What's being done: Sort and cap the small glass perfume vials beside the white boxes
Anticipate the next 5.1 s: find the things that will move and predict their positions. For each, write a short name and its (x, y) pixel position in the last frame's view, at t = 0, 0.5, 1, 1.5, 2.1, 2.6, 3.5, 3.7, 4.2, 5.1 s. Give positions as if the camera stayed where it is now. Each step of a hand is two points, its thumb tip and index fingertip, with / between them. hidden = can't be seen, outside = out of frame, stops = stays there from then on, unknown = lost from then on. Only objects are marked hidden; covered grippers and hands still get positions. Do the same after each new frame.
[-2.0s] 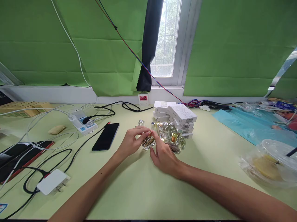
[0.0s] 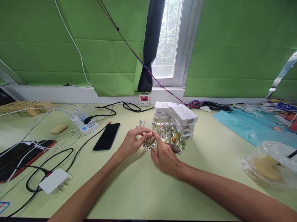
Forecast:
left hand: (152, 134)/(154, 134) (151, 134)/(152, 135) (152, 134)/(151, 134) (152, 135)/(150, 134) (153, 136)/(151, 135) (153, 137)/(151, 135) (153, 141)/(150, 139) (152, 137)/(150, 135) (141, 125)/(144, 136) (142, 126)/(146, 137)
right hand: (154, 149)/(152, 132) (154, 149)/(151, 132) (154, 149)/(151, 132) (154, 149)/(151, 132) (154, 149)/(152, 132) (154, 149)/(152, 132) (154, 149)/(153, 132) (155, 150)/(151, 136) (158, 150)/(153, 148) (165, 151)/(160, 140)

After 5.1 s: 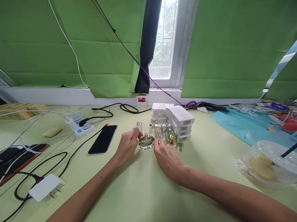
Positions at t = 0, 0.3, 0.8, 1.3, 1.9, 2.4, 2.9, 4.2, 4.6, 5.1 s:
gold vial cap: hidden hidden hidden hidden (154, 138) (153, 130) (152, 133) (151, 136) stops
left hand: (139, 128)/(143, 139) (145, 133)/(146, 138) (150, 141)/(147, 139) (148, 144)/(146, 140) (149, 145)/(146, 144) (150, 146)/(149, 144) (151, 147)/(151, 145) (152, 148)/(153, 146) stops
right hand: (162, 153)/(158, 142) (163, 155)/(157, 147) (164, 157)/(156, 150) (159, 154)/(154, 153) (155, 141)/(152, 142) (153, 134)/(149, 130) (153, 134)/(149, 137) (152, 138)/(149, 141) (152, 138)/(149, 141) (151, 139)/(147, 139)

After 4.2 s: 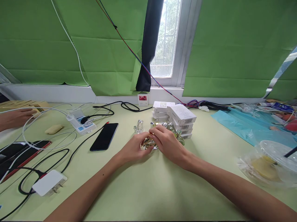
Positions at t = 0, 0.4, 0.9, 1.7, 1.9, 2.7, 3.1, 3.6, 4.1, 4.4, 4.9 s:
right hand: (153, 136)/(150, 139) (153, 136)/(150, 139) (152, 137)/(148, 137) (151, 136)/(150, 139) (152, 137)/(148, 136) (152, 138)/(148, 137) (154, 140)/(147, 140) (153, 139)/(146, 137) (152, 139)/(149, 140) (153, 139)/(146, 137) (152, 140)/(146, 135)

